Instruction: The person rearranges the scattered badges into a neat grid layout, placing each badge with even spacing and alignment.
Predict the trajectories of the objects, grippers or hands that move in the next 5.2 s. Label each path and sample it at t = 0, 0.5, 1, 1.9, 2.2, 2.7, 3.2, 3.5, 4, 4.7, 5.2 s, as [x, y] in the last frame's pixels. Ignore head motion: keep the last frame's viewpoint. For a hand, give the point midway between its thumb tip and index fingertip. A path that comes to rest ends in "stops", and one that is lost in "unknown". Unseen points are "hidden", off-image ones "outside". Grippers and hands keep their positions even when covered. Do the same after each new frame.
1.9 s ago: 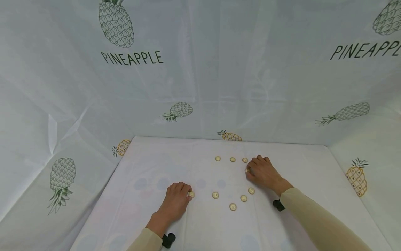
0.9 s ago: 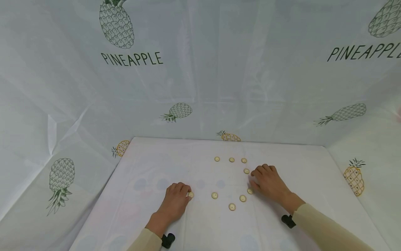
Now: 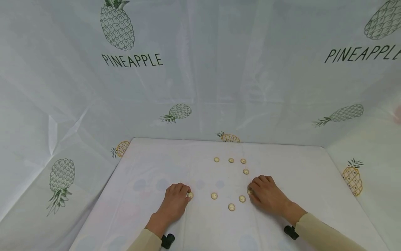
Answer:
small round gold badge: [249, 192] [248, 192] [249, 192] [248, 188] [248, 184] [241, 173] [232, 169] stops
right hand: [253, 194] [253, 195] [253, 195] [254, 190] [254, 185] [246, 175] [237, 171] stops

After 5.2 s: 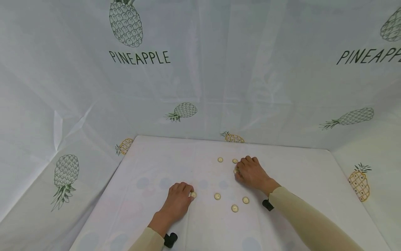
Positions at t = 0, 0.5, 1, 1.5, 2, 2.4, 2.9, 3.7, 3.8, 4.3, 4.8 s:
small round gold badge: [246, 200] [246, 200] [246, 200] [245, 200] [245, 200] [245, 200] [245, 199] [242, 183] [240, 179] [227, 172] [221, 171]
right hand: [240, 174] [249, 175] [255, 192] [250, 203] [248, 203] [248, 203] [250, 201] [247, 184] [244, 181] [231, 173] [224, 172]

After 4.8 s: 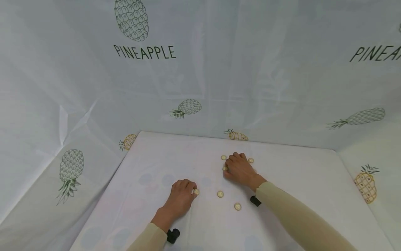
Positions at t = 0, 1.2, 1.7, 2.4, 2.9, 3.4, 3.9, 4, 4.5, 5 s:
small round gold badge: [237, 206] [237, 206] [237, 206] [237, 206] [238, 206] [241, 204] [242, 203] [242, 203] [242, 203] [245, 199]
right hand: [228, 170] [227, 170] [227, 170] [242, 189] [240, 208] [243, 207] [245, 208] [245, 208] [245, 207] [250, 201]

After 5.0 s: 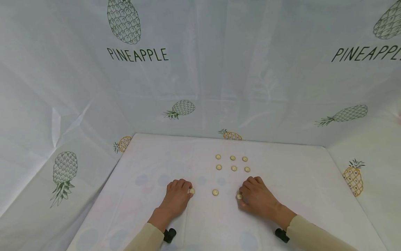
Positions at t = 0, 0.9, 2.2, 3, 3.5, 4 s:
small round gold badge: [239, 197] [250, 181] stops
right hand: [243, 198] [255, 183] [253, 183] [253, 182] [239, 182] [219, 191]

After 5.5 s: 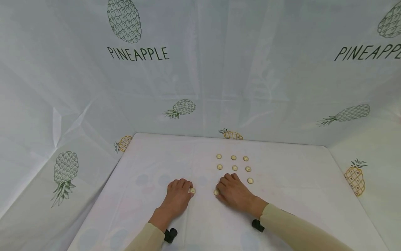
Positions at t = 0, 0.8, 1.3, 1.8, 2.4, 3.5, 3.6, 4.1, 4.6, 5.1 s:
small round gold badge: [217, 192] [220, 190] [231, 183] [236, 180] stops
small round gold badge: [192, 190] [192, 190] [192, 190] [192, 190] [192, 190] [192, 191] [193, 191] [193, 191] [198, 186] [217, 179]
left hand: [192, 195] [192, 195] [192, 195] [192, 194] [192, 195] [192, 195] [192, 195] [191, 194] [196, 188] [215, 181]
right hand: [219, 195] [224, 192] [235, 185] [240, 183] stops

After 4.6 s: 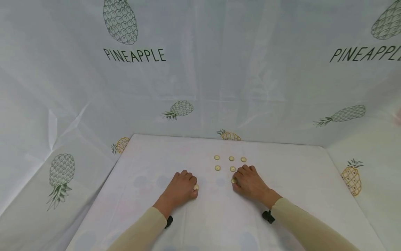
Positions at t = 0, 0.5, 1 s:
small round gold badge: [196, 187] [214, 180] [217, 180]
left hand: [193, 189] [213, 182] [217, 182]

